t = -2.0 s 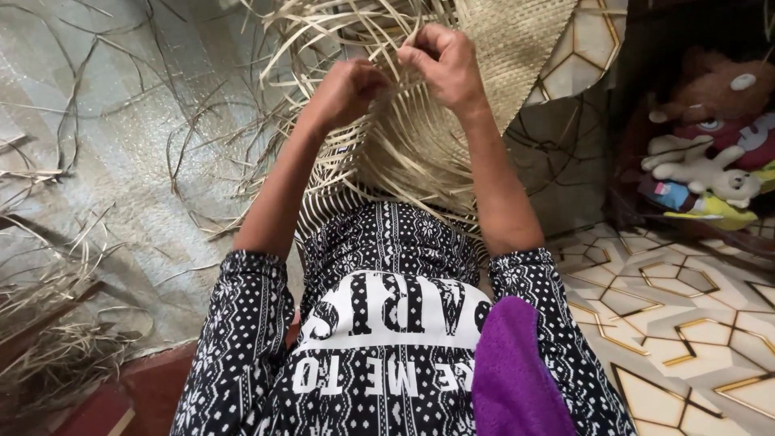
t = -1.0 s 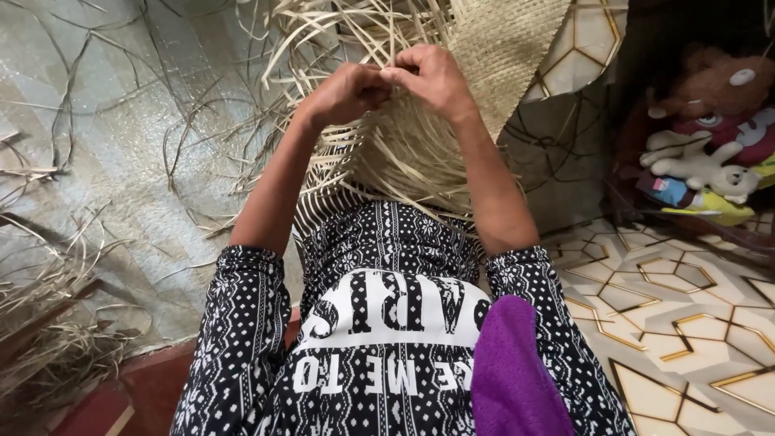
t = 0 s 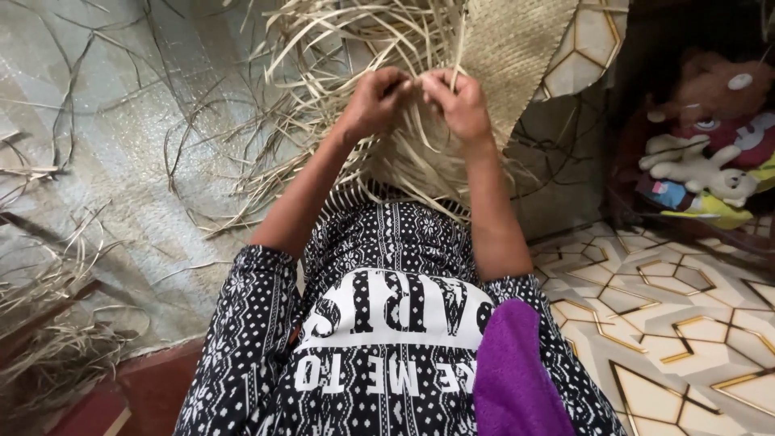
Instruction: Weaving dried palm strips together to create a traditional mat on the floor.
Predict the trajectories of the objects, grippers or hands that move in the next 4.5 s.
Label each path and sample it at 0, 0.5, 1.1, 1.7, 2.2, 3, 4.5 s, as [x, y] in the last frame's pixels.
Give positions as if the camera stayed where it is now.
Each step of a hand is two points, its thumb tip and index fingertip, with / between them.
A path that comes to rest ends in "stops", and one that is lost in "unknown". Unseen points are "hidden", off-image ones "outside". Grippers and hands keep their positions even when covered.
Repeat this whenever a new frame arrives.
left hand: [409, 88]/[412, 94] [400, 97]/[416, 90] [411, 88]/[415, 94] [409, 103]/[415, 99] [412, 92]/[418, 92] [416, 91]/[416, 101] [422, 87]/[424, 98]
right hand: [427, 83]/[420, 84] [408, 83]/[412, 76] [419, 105]/[426, 104] [426, 81]/[423, 92] [414, 88]/[428, 87] [424, 47]/[426, 36] [427, 80]/[430, 66]

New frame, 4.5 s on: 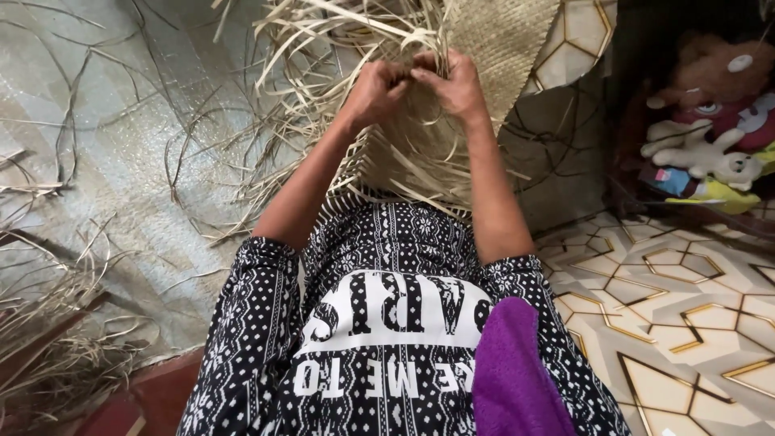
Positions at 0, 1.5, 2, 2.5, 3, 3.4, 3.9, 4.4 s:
left hand: [408, 84]/[412, 94] [418, 89]/[419, 88] [402, 75]/[408, 83] [415, 78]/[413, 74] [411, 79]/[418, 82] [415, 73]/[411, 84] [416, 77]/[415, 82] [415, 75]/[409, 74]
right hand: [412, 75]/[415, 62] [423, 72]/[423, 70] [407, 71]/[412, 58] [422, 67]/[440, 78] [424, 75]/[425, 69] [411, 55]/[424, 45] [415, 69]/[423, 57] [429, 81]/[434, 76]

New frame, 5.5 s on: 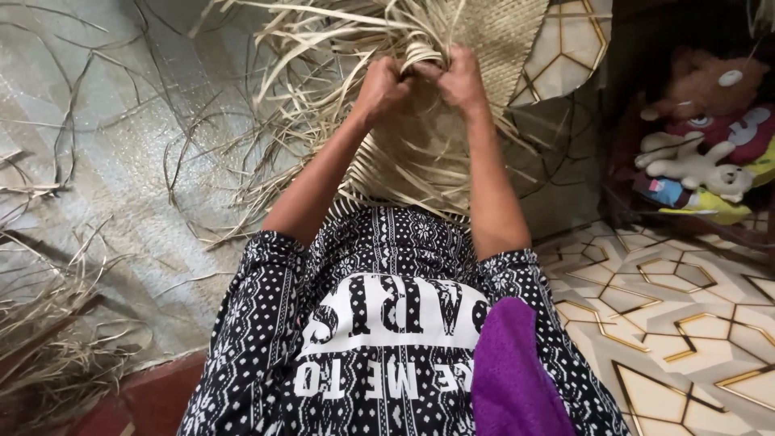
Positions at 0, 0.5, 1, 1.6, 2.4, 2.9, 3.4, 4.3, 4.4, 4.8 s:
woven palm mat: [438, 97] [432, 99] [434, 100] [433, 97] [439, 97] [438, 92] [442, 80] [442, 76] [438, 73] [435, 83]
left hand: [419, 80]/[423, 87] [409, 80]/[412, 86] [411, 85]/[416, 74] [404, 80]/[410, 73] [418, 74]/[416, 66] [394, 17]/[399, 1] outside [318, 47]/[306, 51] [380, 287]/[449, 261] [439, 115]/[450, 92]
right hand: [416, 67]/[424, 59] [432, 71]/[431, 68] [430, 71]/[426, 70] [422, 62]/[422, 55] [372, 130]/[401, 95] [394, 153]/[427, 92] [385, 160]/[421, 97] [387, 146]/[418, 98] [395, 143]/[419, 100] [401, 125]/[414, 113]

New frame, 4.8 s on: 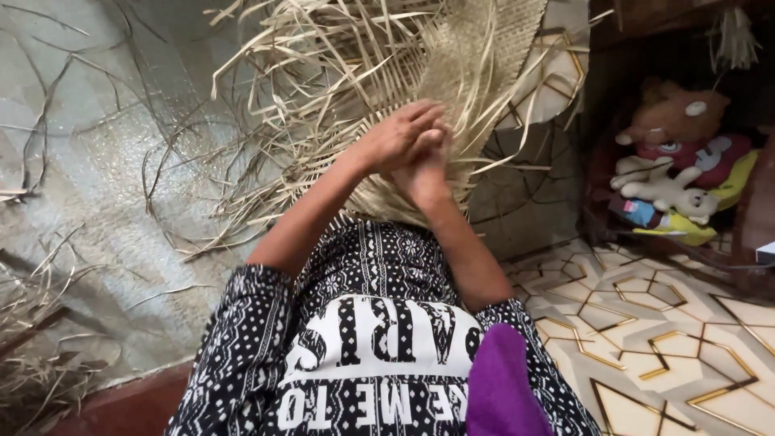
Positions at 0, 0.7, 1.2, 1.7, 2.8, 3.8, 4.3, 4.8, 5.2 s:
dried palm strip: hidden hidden [514, 214] [530, 171] [450, 143] [452, 181] [466, 187] stops
left hand: [437, 136]/[447, 114] [433, 144]/[439, 127] [436, 146]/[440, 133] [449, 120]/[465, 123] [439, 151]/[444, 150] [436, 169]/[433, 175] [452, 179]/[447, 184] [450, 175]/[445, 182] [447, 183]/[444, 189]
right hand: [397, 141]/[410, 130] [456, 163]/[472, 143] [543, 221]/[547, 226] [492, 164]/[489, 165] [463, 148]/[459, 141] [450, 165]/[450, 164] [464, 175]/[463, 174] [455, 180]/[461, 177] [460, 179]/[461, 182]

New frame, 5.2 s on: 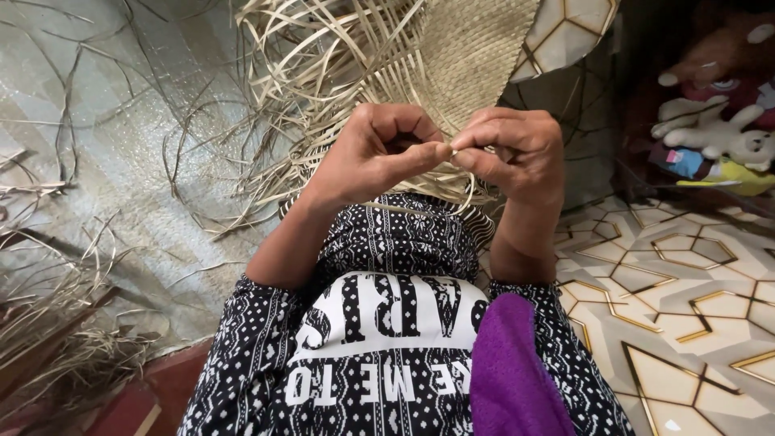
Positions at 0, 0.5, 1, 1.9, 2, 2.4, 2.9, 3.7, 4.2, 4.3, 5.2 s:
dried palm strip: [458, 160] [454, 154] [456, 153] [473, 86] [473, 86] [435, 79] [418, 71] [401, 87] [524, 166] [575, 186] hidden
left hand: [442, 155]/[439, 162] [436, 140]/[430, 148] [441, 132]/[433, 138] [465, 89]/[457, 87] [461, 92]/[465, 87] [429, 71]/[430, 77] [390, 49]/[399, 57] [320, 29]/[326, 41] [343, 38]/[350, 25] [378, 57]/[399, 52] outside
right hand: [456, 150]/[458, 153] [451, 140]/[450, 141] [448, 137]/[449, 136] [480, 94]/[473, 86] [478, 93]/[473, 85] [442, 90]/[438, 83] [441, 86]/[433, 82] [472, 139]/[468, 136] [590, 165]/[587, 169] [579, 189]/[584, 182] [419, 46]/[413, 39]

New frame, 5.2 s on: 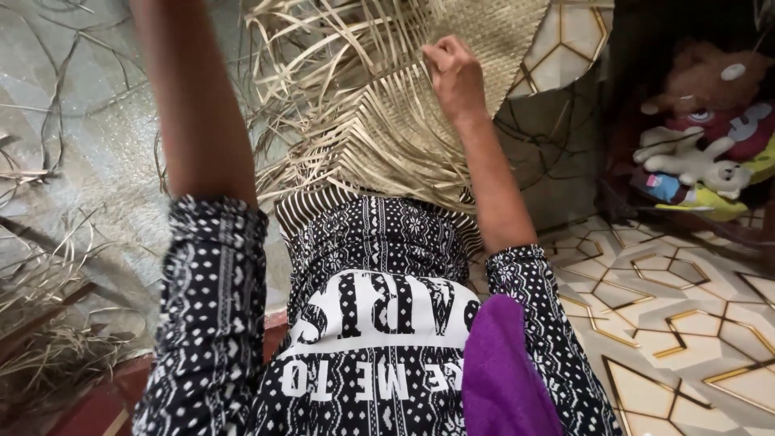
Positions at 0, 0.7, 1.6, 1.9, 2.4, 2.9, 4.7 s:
left hand: outside [409, 115]/[421, 82] [418, 106]/[417, 98] [420, 119]/[429, 76] [414, 108]/[428, 80] [436, 74]/[437, 58] [331, 29]/[336, 48]
right hand: [428, 58]/[422, 51] [434, 63]/[427, 66] [414, 62]/[439, 79] [431, 77]/[437, 61] [476, 35]/[462, 44] outside [424, 53]/[423, 46]

